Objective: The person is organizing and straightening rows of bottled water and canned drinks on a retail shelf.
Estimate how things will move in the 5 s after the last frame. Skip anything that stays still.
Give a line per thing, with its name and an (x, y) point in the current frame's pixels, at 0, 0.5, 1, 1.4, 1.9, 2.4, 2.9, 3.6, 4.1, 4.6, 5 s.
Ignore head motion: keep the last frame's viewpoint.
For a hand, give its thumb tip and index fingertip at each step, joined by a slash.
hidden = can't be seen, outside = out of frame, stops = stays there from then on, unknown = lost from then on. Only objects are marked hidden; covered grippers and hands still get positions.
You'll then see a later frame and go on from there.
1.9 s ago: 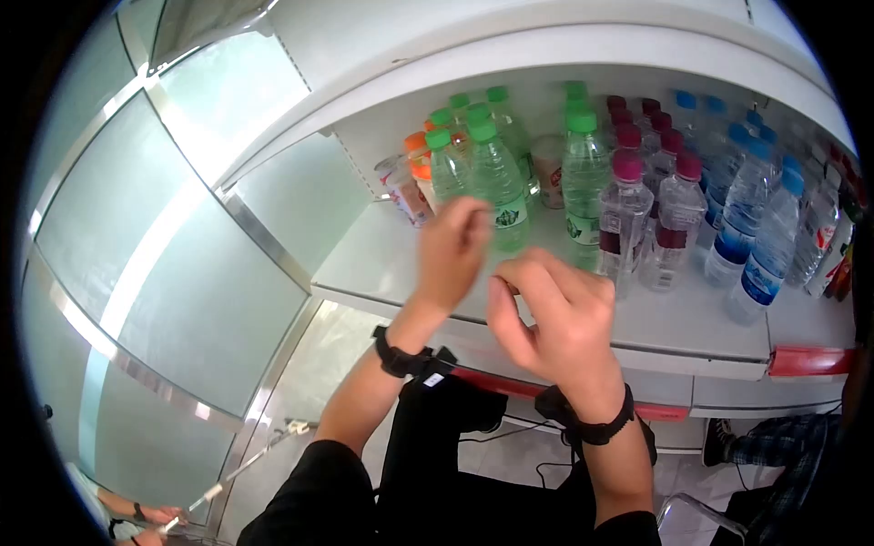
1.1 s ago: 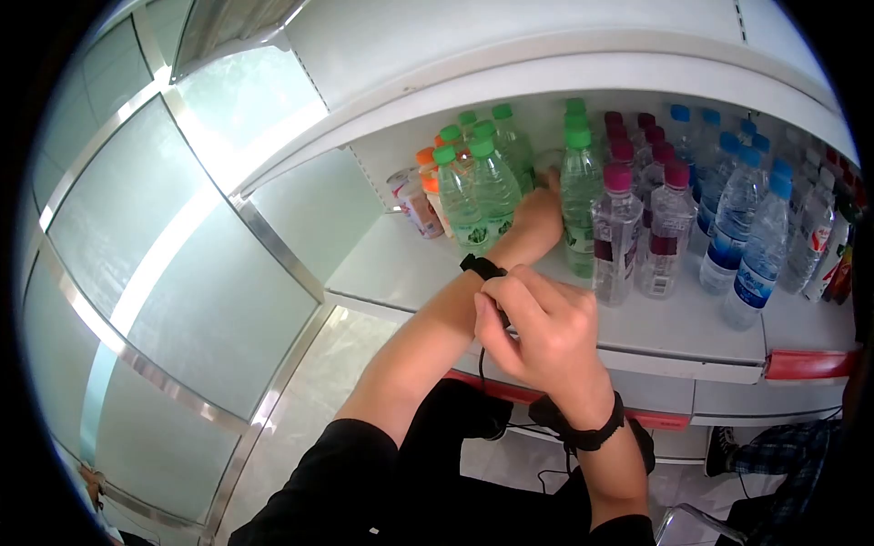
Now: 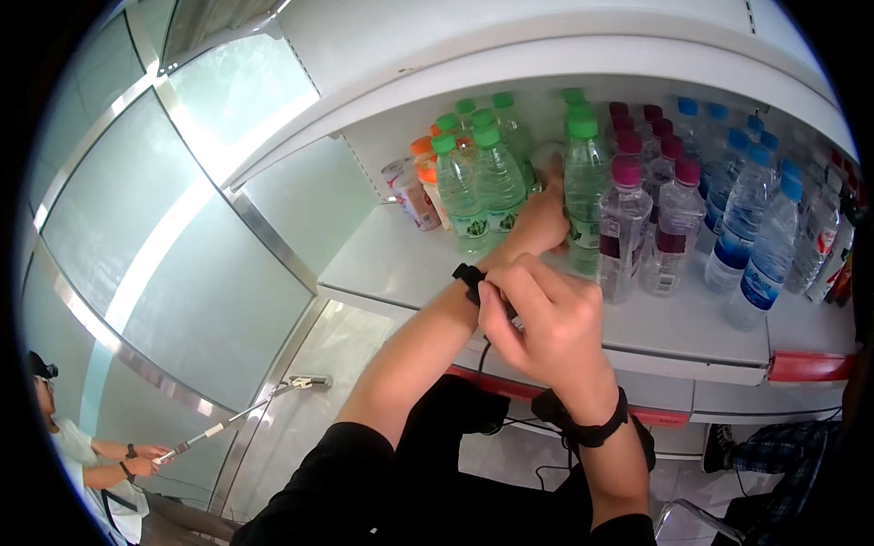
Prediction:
white and pink drink can: (548, 164) (543, 185) (547, 205) (546, 213) (533, 267) (385, 245) (379, 207) stops
green water bottle: (462, 195) (462, 195) (462, 195) (462, 195) (462, 195) (462, 195) (462, 195) (462, 195) (445, 199) (393, 214) (395, 208)
left hand: (557, 213)/(552, 156) (547, 232)/(554, 183) (568, 265)/(560, 210) (550, 267)/(555, 222) (531, 296)/(518, 266) (391, 249)/(356, 224) (384, 203)/(352, 188) (444, 201)/(423, 183) (465, 221)/(445, 198) (416, 235)/(395, 222) (418, 241)/(393, 234)
right hand: (492, 284)/(502, 283) (475, 292)/(496, 293) (477, 297)/(485, 293) (475, 297)/(482, 295) (451, 309)/(458, 309) (428, 331)/(438, 330) (439, 314)/(454, 313) (586, 225)/(597, 200) (597, 216)/(638, 175) (595, 217)/(638, 174) (529, 232)/(548, 190)

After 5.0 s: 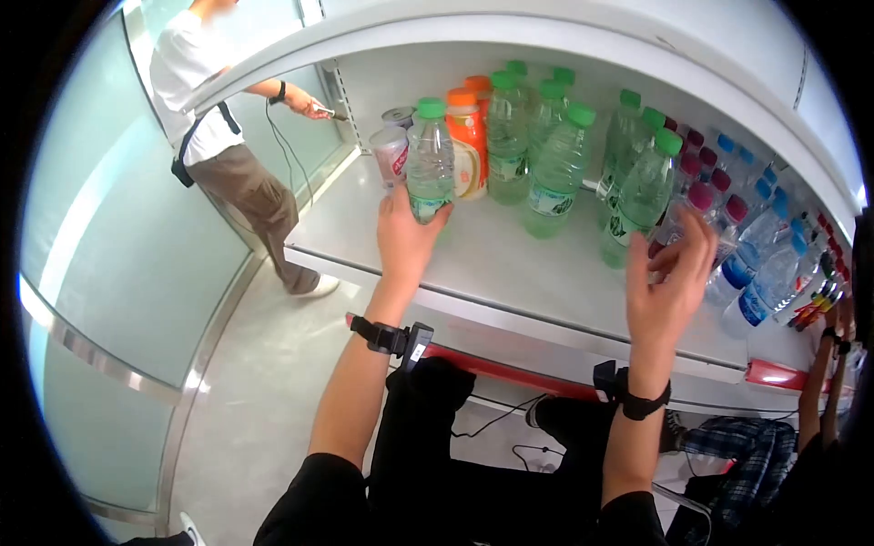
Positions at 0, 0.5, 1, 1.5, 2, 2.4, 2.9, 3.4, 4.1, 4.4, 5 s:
green water bottle: (430, 162) (430, 159) (448, 160) (437, 160) (437, 162) (437, 163) (446, 167) (507, 162) (496, 160) stops
green water bottle: (559, 172) (549, 168) (562, 184) (562, 200) (601, 153) (604, 150) (588, 141) stops
left hand: (445, 207)/(413, 192) (441, 208)/(408, 190) (448, 210)/(415, 186) (449, 208)/(417, 188) (446, 211)/(413, 189) (447, 212)/(416, 191) (458, 218)/(425, 196) (512, 202)/(480, 172) (501, 203)/(463, 165) (509, 206)/(464, 164) (507, 209)/(457, 168)
right hand: (633, 235)/(670, 206) (523, 182)/(571, 162) (528, 203)/(583, 182) (564, 150)/(604, 118) (588, 95)/(609, 88) (593, 96)/(611, 84) (550, 261)/(561, 248) (562, 256)/(572, 255) (566, 259)/(571, 256) (568, 261)/(575, 252) (648, 149)/(667, 118)

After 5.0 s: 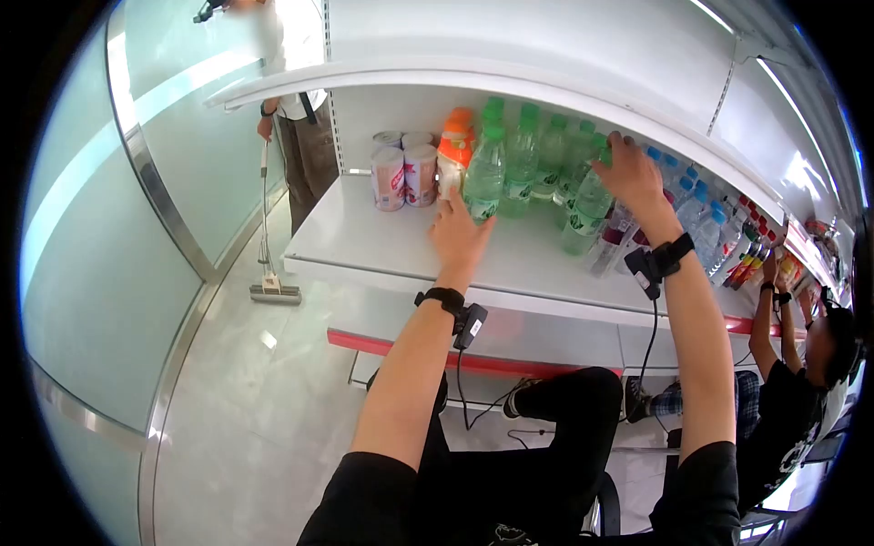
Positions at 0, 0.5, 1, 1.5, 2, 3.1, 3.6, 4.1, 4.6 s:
green water bottle: (590, 203) (530, 184) stops
green water bottle: (580, 175) (580, 175) (582, 188) (569, 177) (564, 149) stops
green water bottle: (575, 156) (575, 156) (575, 156) (575, 156) (575, 156) (565, 194) (558, 190) stops
left hand: (490, 215)/(448, 183) (505, 205)/(454, 178) (505, 218)/(454, 177) (505, 218)/(454, 178) (503, 218)/(455, 179) (505, 213)/(452, 181) (505, 216)/(458, 181) (506, 219)/(469, 179) (503, 219)/(467, 179)
right hand: (600, 161)/(613, 137) (534, 138)/(550, 127) (589, 116)/(599, 104) (576, 134)/(588, 121) (595, 125)/(598, 109) (568, 145)/(575, 134) (540, 210)/(578, 179) (535, 219)/(576, 188) (528, 219)/(572, 191)

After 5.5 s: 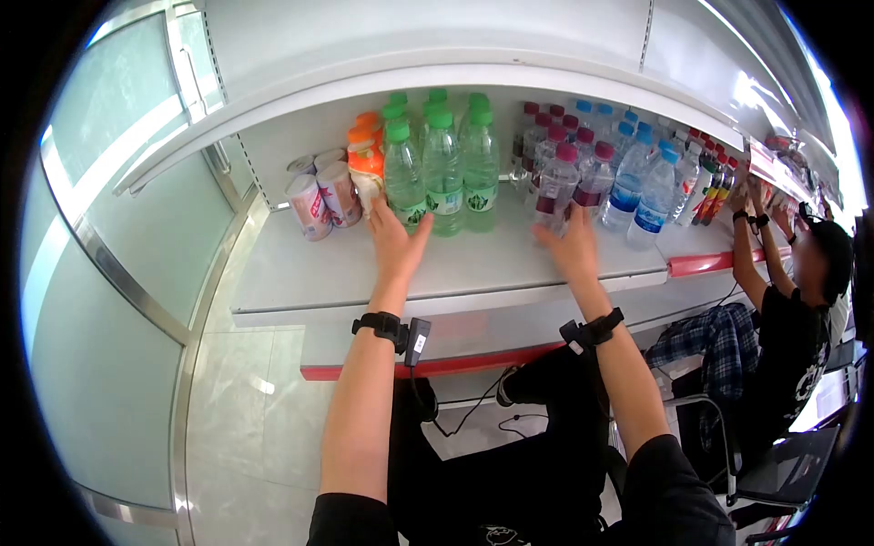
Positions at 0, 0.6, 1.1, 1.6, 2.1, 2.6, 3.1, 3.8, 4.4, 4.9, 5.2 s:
clear bottle with magenta cap: (554, 191) (544, 194) (519, 179) (511, 190) (515, 206) (526, 221) (540, 194) (521, 181) (521, 181) (521, 181) (521, 167)
clear bottle with magenta cap: (593, 184) (593, 184) (593, 184) (593, 184) (593, 184) (593, 184) (593, 184) (588, 191) (562, 274) (539, 274) (524, 251)
right hand: (538, 224)/(571, 198) (527, 240)/(552, 228) (512, 233)/(527, 220) (503, 213)/(523, 198) (509, 227)/(535, 202) (532, 226)/(544, 211) (525, 235)/(540, 208) (587, 167)/(621, 151) (554, 291)/(578, 266) (532, 302)/(550, 267) (519, 280)/(534, 240)

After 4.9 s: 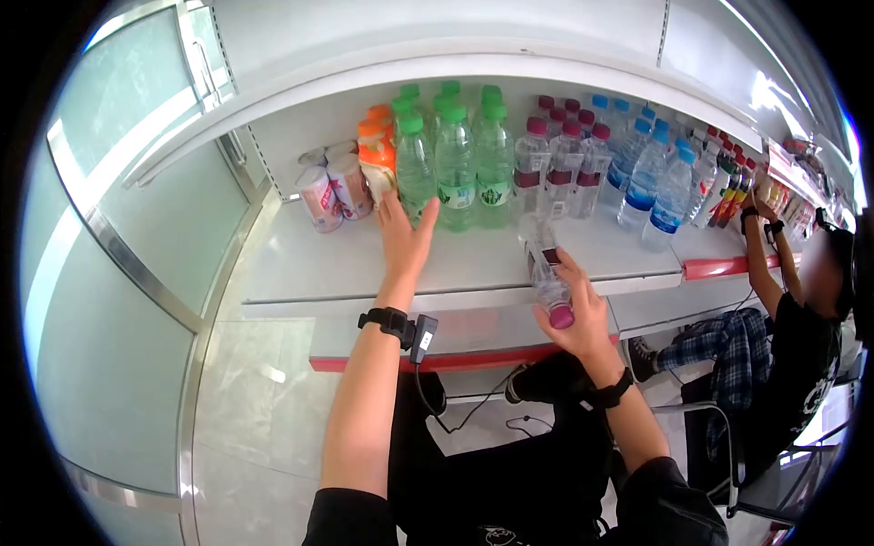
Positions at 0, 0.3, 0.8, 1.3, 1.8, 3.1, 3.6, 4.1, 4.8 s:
clear bottle with magenta cap: (529, 168) (531, 162) (516, 142) (522, 114) stops
clear bottle with magenta cap: (549, 273) (534, 248) (531, 232) (525, 212) (536, 205) (601, 188) (550, 207) (525, 168) (525, 168)
right hand: (541, 301)/(560, 266) (529, 278)/(545, 237) (539, 277)/(549, 233) (525, 250)/(540, 210) (536, 228)/(549, 210) (608, 177)/(621, 160) (554, 211)/(575, 191) (539, 192)/(552, 164) (607, 136)/(587, 146)

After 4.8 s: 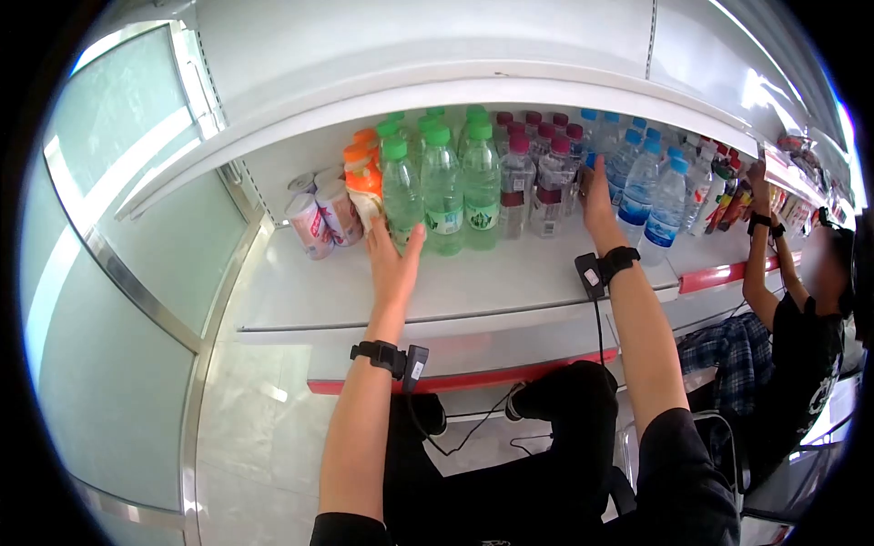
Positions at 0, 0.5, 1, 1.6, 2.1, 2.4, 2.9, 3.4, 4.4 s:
right hand: (599, 151)/(580, 161) (591, 148)/(578, 157) (593, 146)/(576, 156) (586, 158)/(581, 161) (532, 209)/(561, 185) (530, 218)/(564, 185) (505, 204)/(578, 174) (509, 221)/(574, 186) (537, 227)/(563, 205)

